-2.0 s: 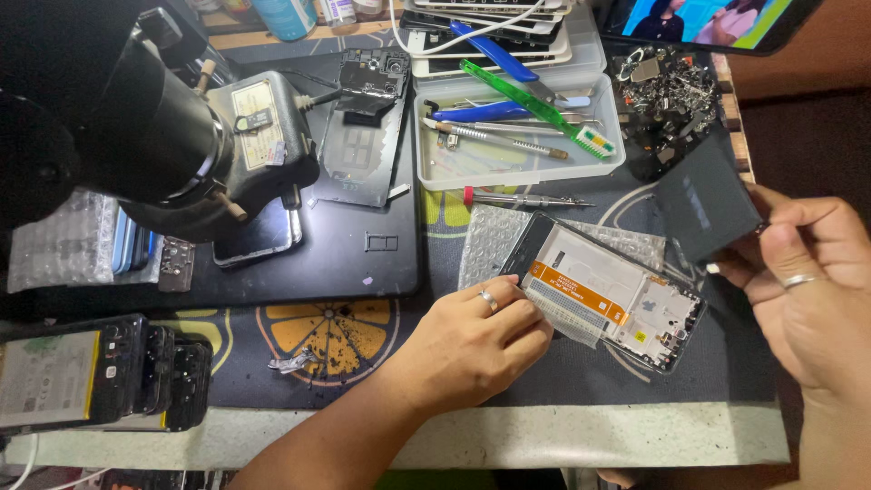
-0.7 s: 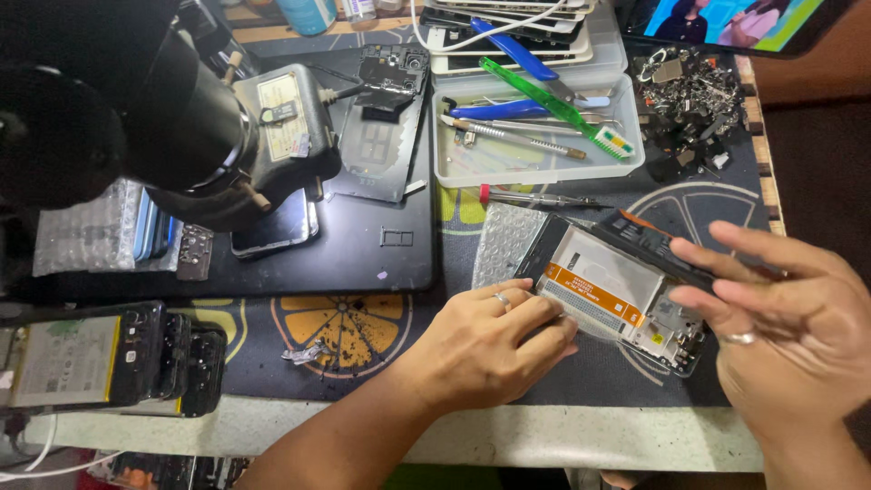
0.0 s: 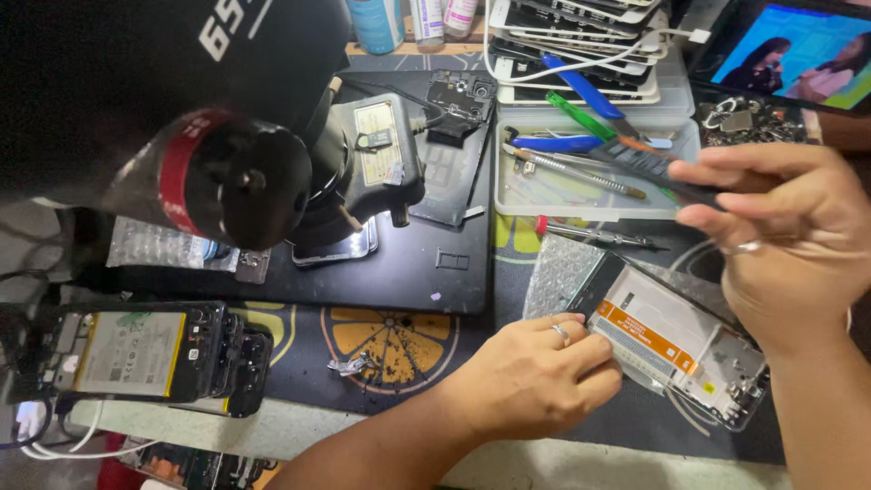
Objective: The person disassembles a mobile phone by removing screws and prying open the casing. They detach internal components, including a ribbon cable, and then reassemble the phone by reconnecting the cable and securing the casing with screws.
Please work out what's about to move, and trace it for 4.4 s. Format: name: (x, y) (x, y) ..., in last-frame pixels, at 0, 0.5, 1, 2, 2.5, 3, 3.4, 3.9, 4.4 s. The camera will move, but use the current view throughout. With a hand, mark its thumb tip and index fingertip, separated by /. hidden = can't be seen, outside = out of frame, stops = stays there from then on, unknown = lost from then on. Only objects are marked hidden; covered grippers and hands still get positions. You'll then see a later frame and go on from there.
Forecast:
black phone battery with orange tab: (653, 170) (608, 200) stops
opened phone with orange ribbon cable: (670, 338) (663, 322) (669, 315) (656, 341) (626, 336) (633, 331) stops
silver craft knife: (574, 171) (574, 171) (574, 171) (574, 171) (574, 171) (574, 171) (574, 171) (574, 171) (597, 173)
left hand: (595, 389)/(591, 386) (596, 381)/(592, 375) (612, 377)/(622, 353) (622, 354)/(626, 336) (585, 318)/(554, 327) (514, 247)/(529, 234) (551, 182)/(551, 174) (574, 174)/(552, 170) (572, 152)/(567, 142)
right hand: (692, 205)/(722, 204) (646, 230)/(664, 210) (714, 363)/(710, 318) (712, 405)/(684, 380) (611, 414)/(588, 362) (609, 426)/(585, 357) (609, 425)/(590, 361) (615, 425)/(593, 359) (617, 428)/(595, 361)

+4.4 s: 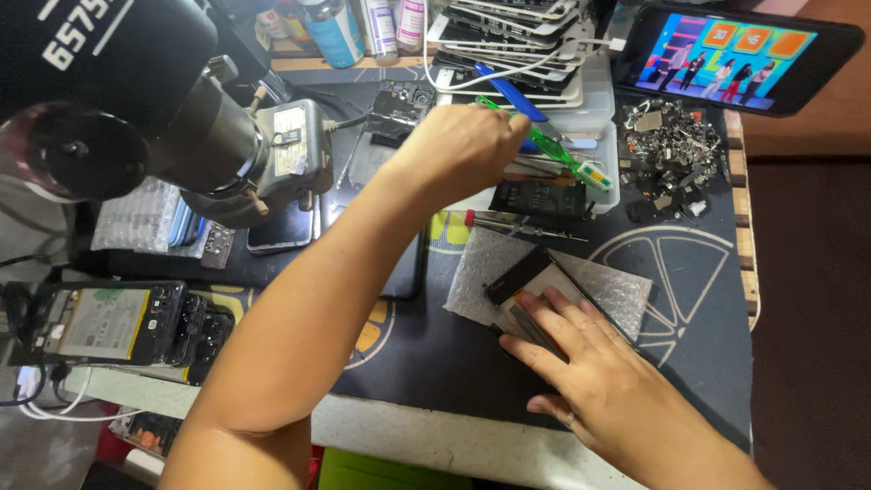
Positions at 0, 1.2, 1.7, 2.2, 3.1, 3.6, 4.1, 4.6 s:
silver craft knife: (531, 162) (458, 271) (443, 362) (436, 348) (443, 350) (477, 384) (439, 336) (490, 391)
left hand: (510, 143)/(507, 133) (487, 278)/(479, 270) (476, 336)/(460, 332) (482, 324)/(461, 314) (488, 330)/(471, 321) (497, 362)/(483, 354) (487, 322)/(467, 316) (516, 376)/(500, 372)
right hand: (528, 403)/(510, 338) (532, 384)/(533, 317) (529, 406)/(509, 330) (528, 411)/(511, 333) (533, 412)/(514, 329) (533, 419)/(518, 328) (531, 422)/(514, 333) (545, 423)/(522, 334)

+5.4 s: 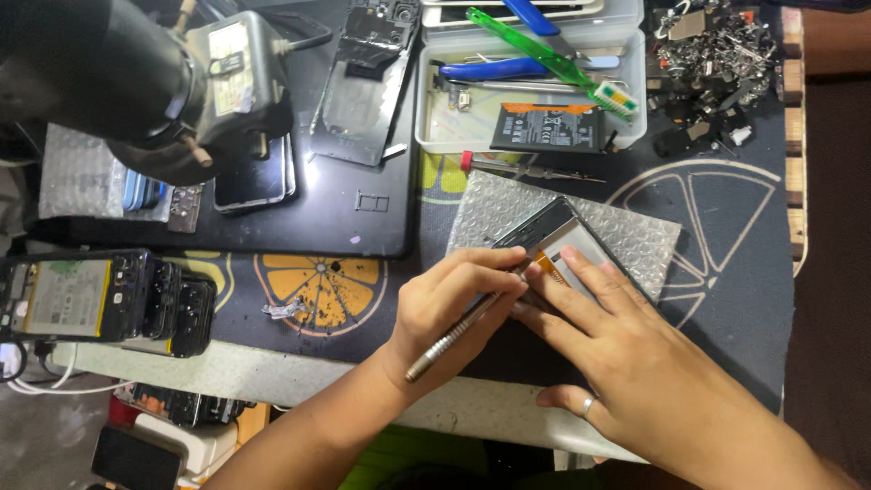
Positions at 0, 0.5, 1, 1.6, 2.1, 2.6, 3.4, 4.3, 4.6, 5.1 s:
silver craft knife: (463, 327) (461, 289) (460, 285) (494, 307) (527, 371) (525, 384) (523, 380) (420, 348) (414, 317) (415, 332)
left hand: (516, 287)/(508, 278) (525, 260)/(503, 258) (525, 257)/(504, 253) (539, 258)/(525, 259) (551, 307)/(538, 301) (554, 312)/(541, 312) (552, 311)/(541, 307) (483, 289)/(461, 299) (476, 276)/(451, 280) (477, 288)/(451, 287)
right hand: (543, 401)/(517, 301) (547, 397)/(513, 302) (543, 401)/(512, 298) (548, 404)/(523, 301) (557, 395)/(540, 317) (565, 393)/(544, 335) (569, 392)/(548, 337) (540, 406)/(524, 304) (539, 409)/(518, 310) (537, 393)/(524, 298)

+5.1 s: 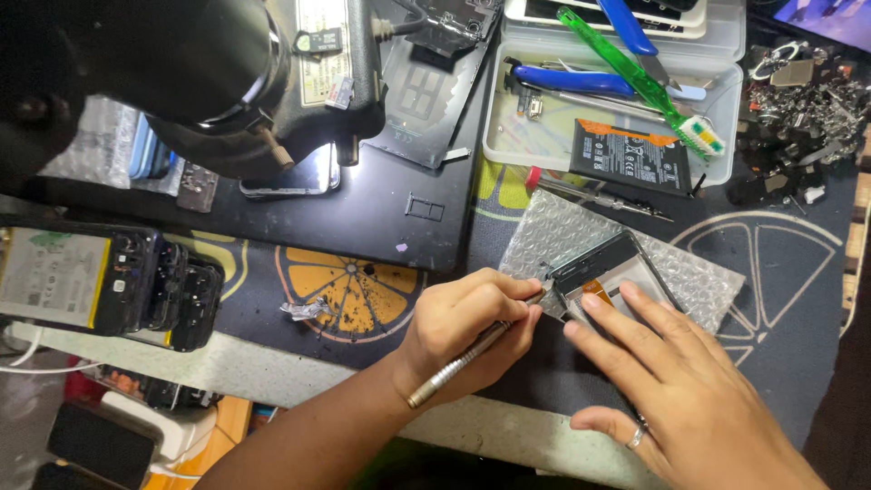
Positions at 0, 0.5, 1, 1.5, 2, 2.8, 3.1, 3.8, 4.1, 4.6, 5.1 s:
opened phone with orange ribbon cable: (626, 299) (632, 336) (627, 347) (625, 345) (626, 345) (625, 346) (628, 347) (629, 356) (625, 350) (631, 374) (652, 347)
silver craft knife: (470, 354) (492, 388) (497, 376) (483, 364) (489, 367) (486, 367) (506, 396) (500, 409) (509, 355) (513, 306) (532, 283)
black phone speaker module: (593, 263) (593, 263) (571, 270) (569, 269) (568, 271) (569, 271) (569, 270) (572, 266) (587, 245) (564, 262) (597, 241)
left hand: (540, 313)/(517, 310) (553, 333)/(531, 336) (562, 331)/(546, 327) (556, 316)/(533, 316) (562, 319)/(539, 319) (563, 320)/(537, 316) (566, 328)/(548, 329) (556, 330)/(547, 329) (525, 307)/(536, 287) (511, 266)/(504, 260) (513, 236)/(528, 204)
right hand: (577, 422)/(579, 325) (626, 284)/(626, 234) (599, 284)/(577, 244) (603, 282)/(580, 240) (604, 287)/(581, 243) (607, 284)/(583, 240) (607, 283)/(583, 241) (601, 268)/(592, 246) (594, 250)/(610, 224) (600, 298)/(574, 252) (618, 257)/(641, 225)

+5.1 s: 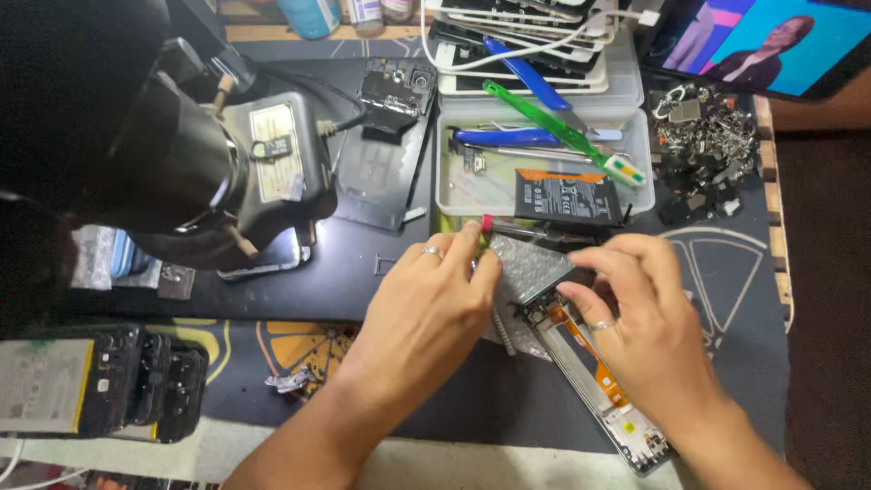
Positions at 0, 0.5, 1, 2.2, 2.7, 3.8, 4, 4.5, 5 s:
opened phone with orange ribbon cable: (599, 374) (615, 330) (621, 344) (606, 367) (606, 367) (621, 319) (625, 317) (624, 342) (631, 335)
black phone speaker module: (547, 282) (557, 275) (553, 280) (564, 275) (573, 310) (511, 247) (507, 247) (511, 253) (526, 249)
left hand: (471, 289)/(479, 259) (529, 288)/(546, 273) (532, 281)/(542, 271) (525, 279)/(544, 259) (535, 296)/(564, 289) (477, 274)/(491, 260) (484, 279)/(495, 265) (495, 287)/(503, 270) (548, 343)/(546, 324)
right hand: (566, 294)/(579, 264) (542, 411)/(563, 334) (561, 389)/(558, 335) (594, 338)/(595, 296) (626, 303)/(616, 281) (601, 395)/(578, 332) (603, 392)/(577, 335) (600, 394)/(585, 350) (597, 399)/(585, 355)

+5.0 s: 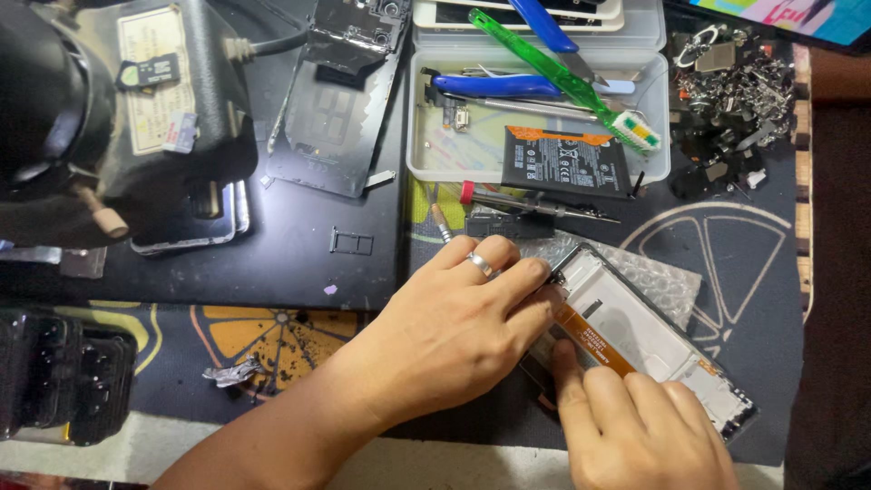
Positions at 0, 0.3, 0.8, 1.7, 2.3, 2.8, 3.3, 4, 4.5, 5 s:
opened phone with orange ribbon cable: (637, 340) (627, 344) (631, 342) (724, 301) (656, 308) (619, 325) (658, 342) (630, 328) (605, 334) (593, 331)
left hand: (533, 335)/(532, 312) (536, 337)/(547, 307) (534, 332)/(557, 298) (520, 290)/(560, 285) (505, 274)/(531, 270) (458, 306)/(473, 310) (464, 307)/(473, 311) (467, 310)/(479, 311) (418, 198)/(407, 198) (414, 191)/(414, 189)
right hand: (582, 393)/(573, 345) (582, 399)/(568, 352) (587, 405)/(571, 345) (824, 307)/(810, 261) (709, 390)/(703, 328) (581, 410)/(563, 343) (601, 413)/(581, 355) (586, 412)/(572, 345) (652, 338)/(662, 321) (605, 261)/(612, 241)

